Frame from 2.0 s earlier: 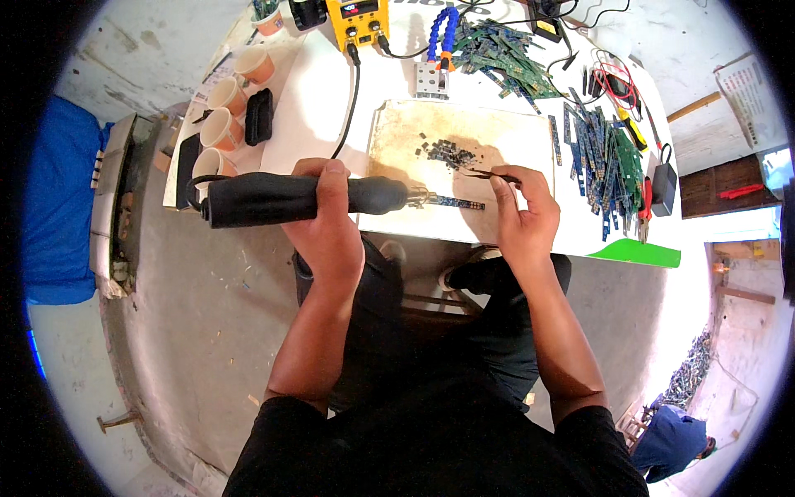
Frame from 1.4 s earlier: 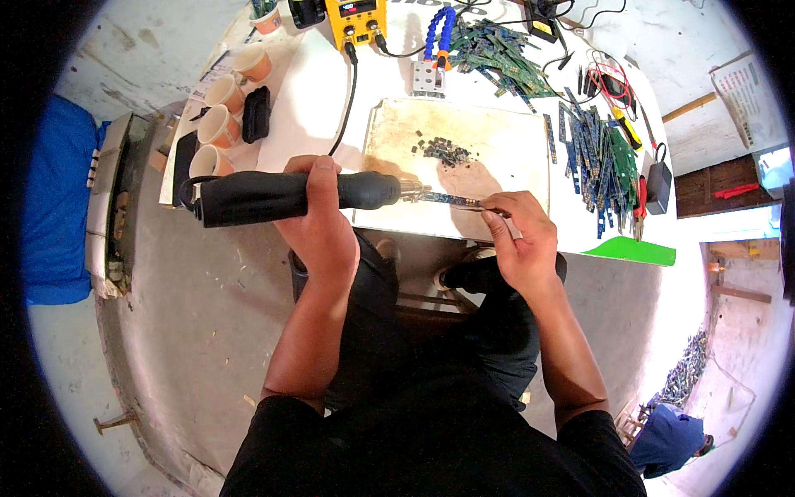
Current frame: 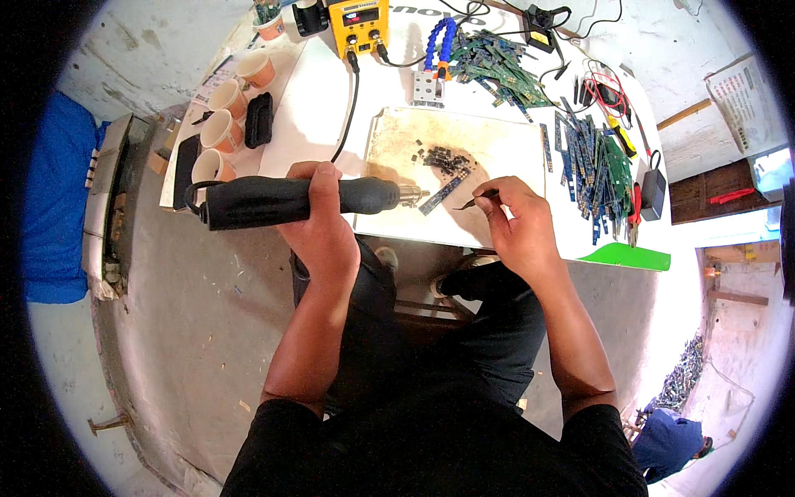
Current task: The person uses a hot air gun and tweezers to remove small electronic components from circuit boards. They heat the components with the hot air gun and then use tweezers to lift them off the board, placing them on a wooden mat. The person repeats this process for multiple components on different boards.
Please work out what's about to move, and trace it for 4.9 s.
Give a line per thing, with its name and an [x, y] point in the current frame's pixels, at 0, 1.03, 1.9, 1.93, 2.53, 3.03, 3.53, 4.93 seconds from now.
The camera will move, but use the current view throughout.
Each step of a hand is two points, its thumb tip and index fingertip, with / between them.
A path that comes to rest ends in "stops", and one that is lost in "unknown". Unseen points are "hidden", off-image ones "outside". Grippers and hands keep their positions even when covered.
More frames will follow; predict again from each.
black tweezers: [477, 200] [453, 183] [487, 174] [489, 174] [476, 157] [488, 148] [480, 147] [475, 161]
left hand: [330, 171]/[325, 176] [335, 165]/[337, 170] [329, 163]/[330, 170] [331, 164]/[330, 170] [332, 168]/[333, 174] [336, 166]/[338, 170] [338, 165]/[340, 168] [332, 167]/[330, 168]
right hand: [485, 202]/[486, 197] [468, 191]/[456, 183] [502, 175]/[495, 169] [502, 175]/[494, 168] [487, 162]/[475, 153] [496, 153]/[489, 144] [487, 147]/[484, 140] [477, 165]/[475, 157]

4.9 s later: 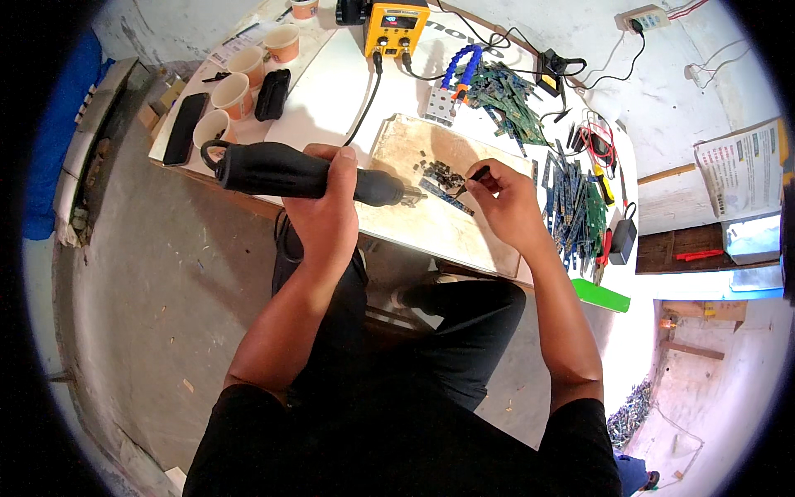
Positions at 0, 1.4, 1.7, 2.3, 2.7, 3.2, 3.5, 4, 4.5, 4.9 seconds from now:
black tweezers: [472, 181] [470, 187] [462, 189] [462, 187] [463, 191] [560, 161] [585, 119] [621, 248] [624, 329] [633, 257]
right hand: [472, 185]/[472, 178] [470, 193]/[470, 186] [464, 194]/[464, 186] [466, 192]/[465, 183] [469, 193]/[466, 185] [546, 159]/[547, 157] [579, 119]/[581, 120] [613, 245]/[612, 243] [635, 339]/[630, 329] [632, 249]/[628, 245]

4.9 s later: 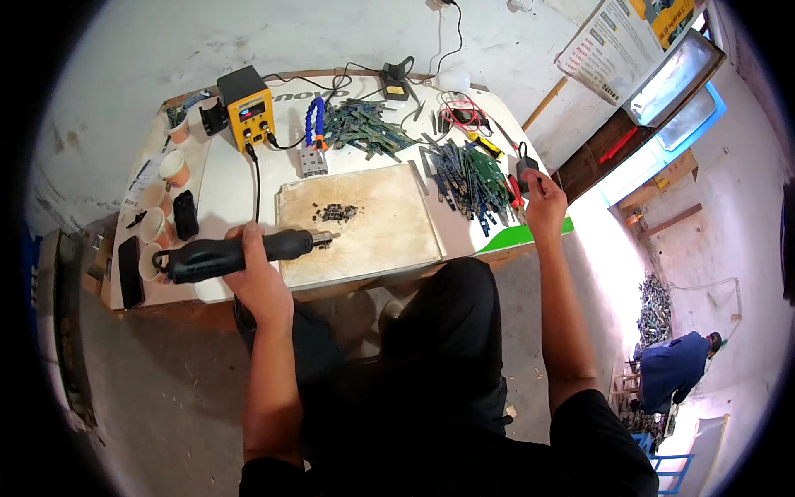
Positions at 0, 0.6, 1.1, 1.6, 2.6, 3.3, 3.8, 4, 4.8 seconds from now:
black hot air gun: [242, 253] [247, 266] [244, 267] [249, 266] [238, 266] [239, 270] [245, 267] [251, 268] [254, 216]
black tweezers: [534, 181] [473, 171] [475, 170] [497, 176] hidden hidden [413, 171] [406, 189] [377, 210]
left hand: [250, 229]/[252, 229] [248, 242]/[251, 248] [245, 245]/[251, 253] [251, 246]/[257, 249] [231, 245]/[245, 249] [231, 246]/[247, 253] [242, 244]/[253, 251] [244, 244]/[258, 255] [293, 193]/[291, 200]
right hand: [529, 176]/[525, 175] [470, 177]/[472, 175] [470, 175]/[476, 176] [489, 181]/[491, 178] [406, 250]/[393, 244] [400, 243]/[390, 237] [412, 157]/[400, 140] [402, 172]/[384, 175] [381, 196]/[374, 208]

